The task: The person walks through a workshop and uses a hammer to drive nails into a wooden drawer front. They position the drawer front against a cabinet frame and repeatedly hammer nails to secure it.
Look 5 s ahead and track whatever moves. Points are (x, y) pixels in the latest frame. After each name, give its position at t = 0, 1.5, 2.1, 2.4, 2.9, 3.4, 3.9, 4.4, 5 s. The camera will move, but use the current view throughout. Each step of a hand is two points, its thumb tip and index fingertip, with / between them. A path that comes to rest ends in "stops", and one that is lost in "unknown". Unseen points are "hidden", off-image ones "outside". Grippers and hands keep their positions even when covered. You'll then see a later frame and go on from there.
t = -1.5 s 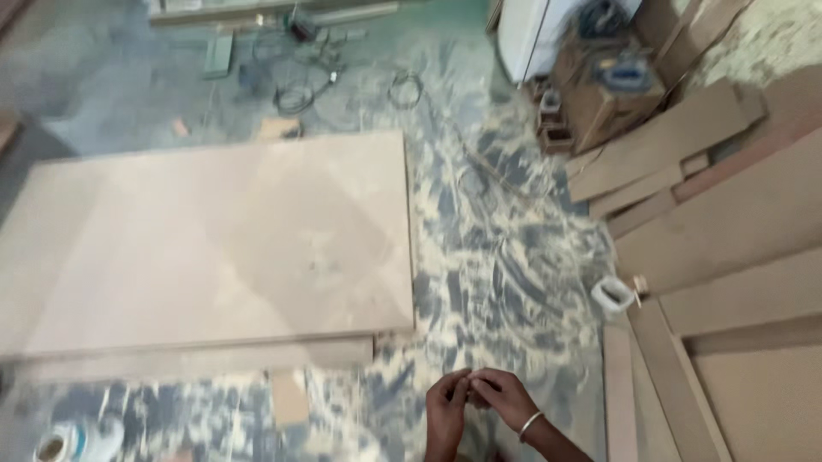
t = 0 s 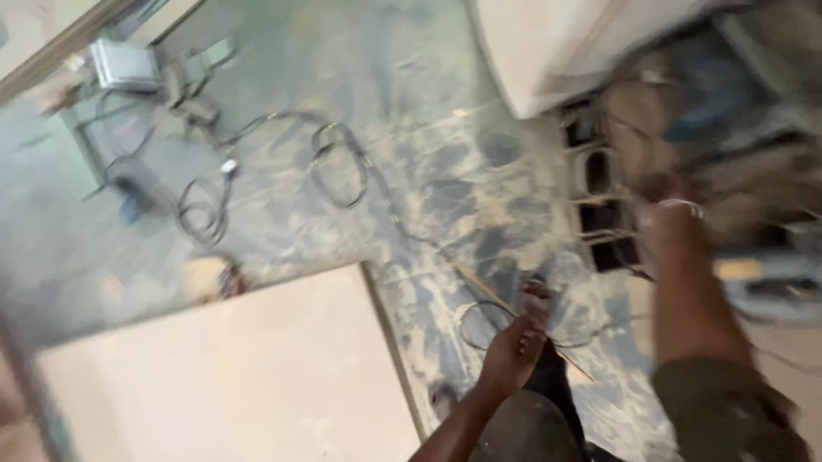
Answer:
left hand: (533, 340)/(532, 331) outside outside outside outside outside outside outside outside
right hand: (705, 140)/(696, 141) outside outside outside outside (8, 78)/(13, 75) outside outside outside

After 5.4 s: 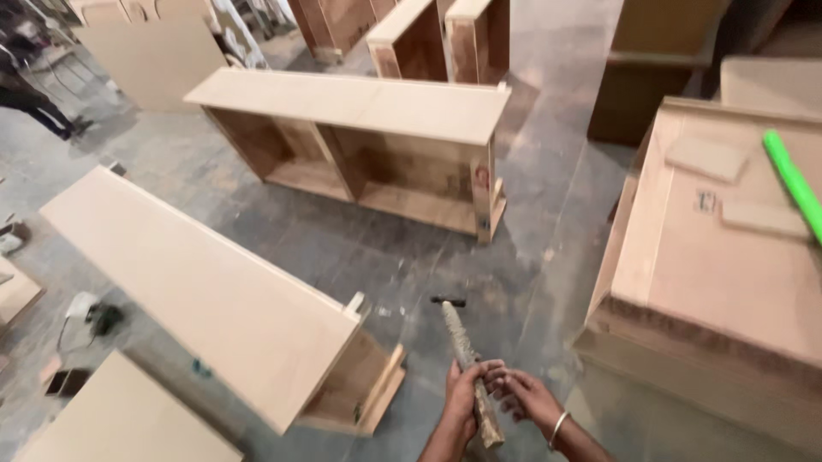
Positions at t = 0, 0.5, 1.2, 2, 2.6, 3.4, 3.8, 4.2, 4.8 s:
ball-peen hammer with worn wooden handle: (466, 362) (517, 157) (565, 29) outside outside outside outside outside (443, 9)
left hand: (481, 363)/(475, 355) (519, 159)/(514, 158) (524, 39)/(525, 43) (471, 14)/(467, 13) outside outside outside (462, 23)/(457, 26) (414, 23)/(409, 26)
right hand: (508, 378)/(499, 382) (521, 190)/(525, 196) (572, 42)/(573, 48) outside outside outside outside outside (446, 10)/(448, 13)

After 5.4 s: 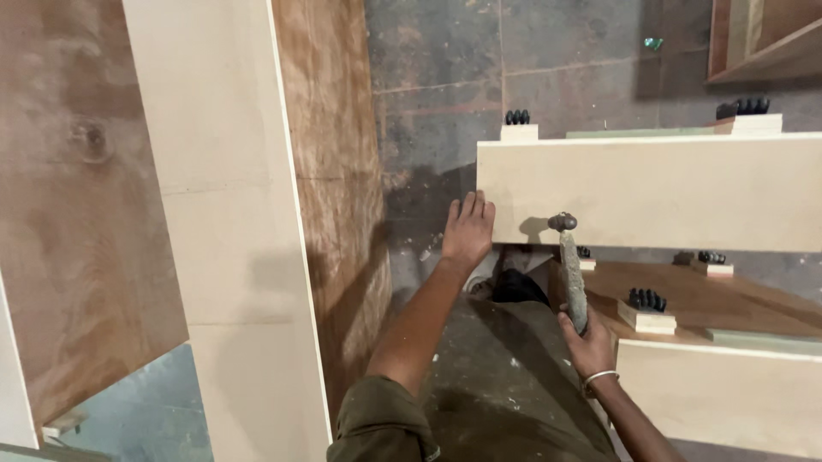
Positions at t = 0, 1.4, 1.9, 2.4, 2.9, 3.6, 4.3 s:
ball-peen hammer with worn wooden handle: (575, 293) (632, 347) (551, 262) outside outside outside outside
left hand: (487, 224)/(486, 204) (791, 220)/(805, 210) (757, 161)/(765, 169) outside outside outside outside
right hand: (563, 319)/(568, 312) (609, 340)/(598, 338) (531, 240)/(531, 248) outside/(628, 11) outside outside outside

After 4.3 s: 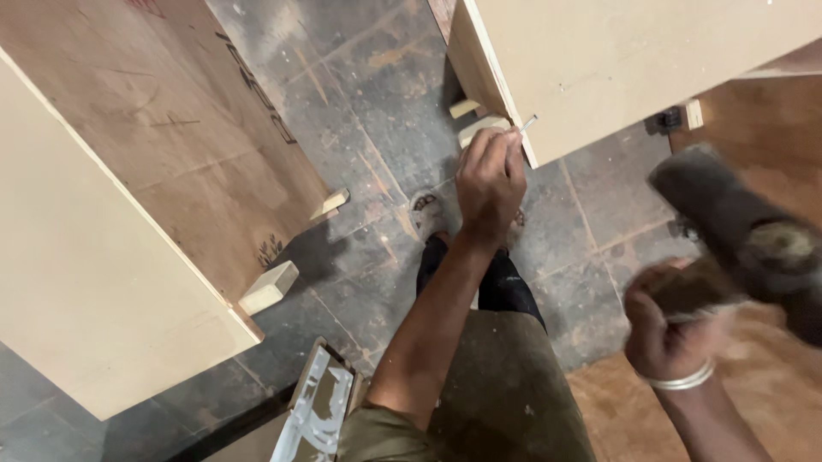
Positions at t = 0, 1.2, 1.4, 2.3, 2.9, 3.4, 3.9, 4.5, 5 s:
ball-peen hammer with worn wooden handle: (713, 276) (658, 190) (663, 215) (672, 178) (740, 172) (705, 136) (804, 151) (748, 159) (763, 143)
long steel nail: (527, 124) (557, 91) (555, 86) (605, 76) (626, 55) (643, 42) (649, 41) (689, 39) (682, 44)
left hand: (514, 139)/(516, 137) (548, 101)/(547, 99) (544, 101)/(542, 97) (595, 78)/(590, 72) (618, 60)/(613, 51) (638, 46)/(636, 33) (641, 55)/(637, 42) (672, 50)/(671, 36) (668, 50)/(661, 40)
right hand: (618, 266)/(629, 266) (631, 230)/(666, 209) (619, 225)/(639, 213) (653, 214)/(685, 201) (695, 204)/(716, 202) (696, 177)/(731, 163) (750, 183)/(782, 176) (723, 193)/(744, 195) (747, 186)/(784, 171)

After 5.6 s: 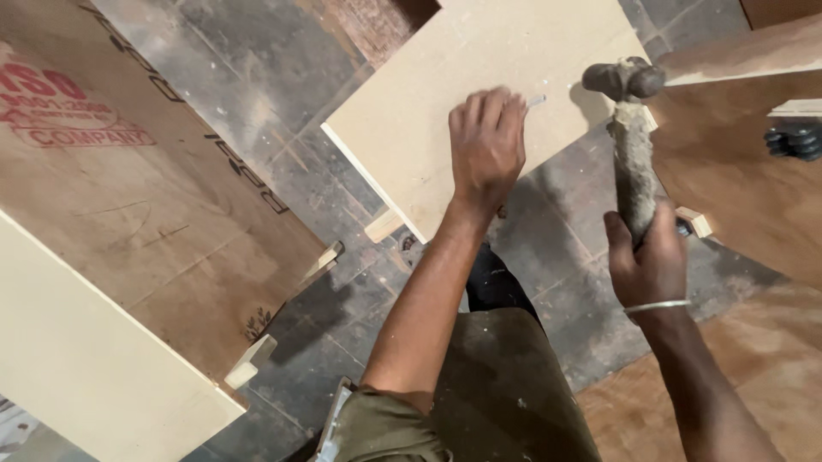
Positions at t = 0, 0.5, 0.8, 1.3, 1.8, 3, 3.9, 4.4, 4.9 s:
ball-peen hammer with worn wooden handle: (635, 180) (605, 164) (668, 191) (666, 170) (726, 198) outside outside outside outside
long steel nail: (532, 101) (532, 87) (536, 81) (559, 91) (565, 87) (518, 13) outside outside outside
left hand: (521, 110)/(517, 99) (527, 98)/(522, 90) (527, 95)/(522, 86) (551, 98)/(544, 86) (559, 94)/(550, 83) (521, 19)/(511, 24) outside outside outside
right hand: (612, 219)/(636, 213) (606, 203)/(638, 183) (611, 202)/(642, 185) (647, 212)/(678, 201) (684, 222)/(715, 198) outside outside outside outside

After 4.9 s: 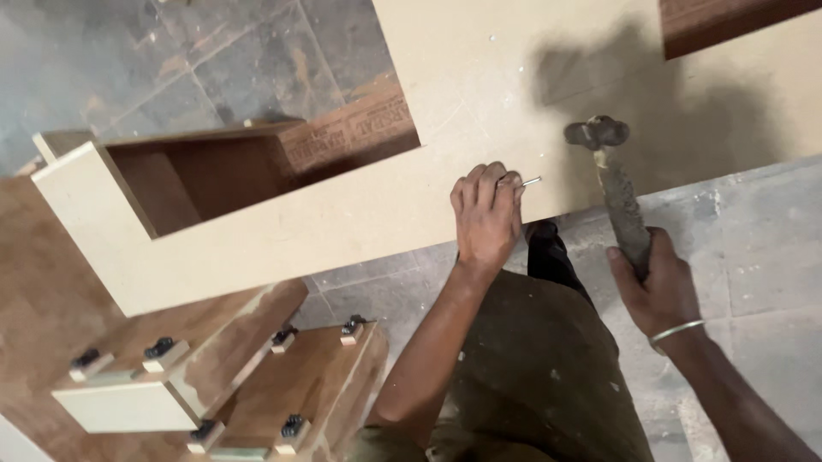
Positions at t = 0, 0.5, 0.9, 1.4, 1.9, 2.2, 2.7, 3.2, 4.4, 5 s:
ball-peen hammer with worn wooden handle: (625, 221) (634, 215) (638, 228) (628, 217) (634, 152) (605, 139) (603, 125) (598, 87) outside (572, 33)
long steel nail: (528, 182) (513, 171) (533, 161) (526, 166) (510, 76) (504, 77) (509, 84) (480, 42) outside outside
left hand: (522, 188)/(520, 175) (503, 177)/(496, 167) (525, 170)/(518, 162) (523, 180)/(517, 168) (499, 94)/(496, 77) (500, 90)/(494, 76) (497, 96)/(490, 77) (471, 49)/(465, 36) (462, 4)/outside outside
right hand: (611, 251)/(635, 243) (622, 251)/(645, 239) (629, 255)/(657, 230) (636, 253)/(664, 234) (622, 196)/(648, 179) (601, 179)/(629, 151) (606, 163)/(636, 136) (592, 132)/(621, 106) (591, 53)/(627, 31) (576, 73)/(611, 45)

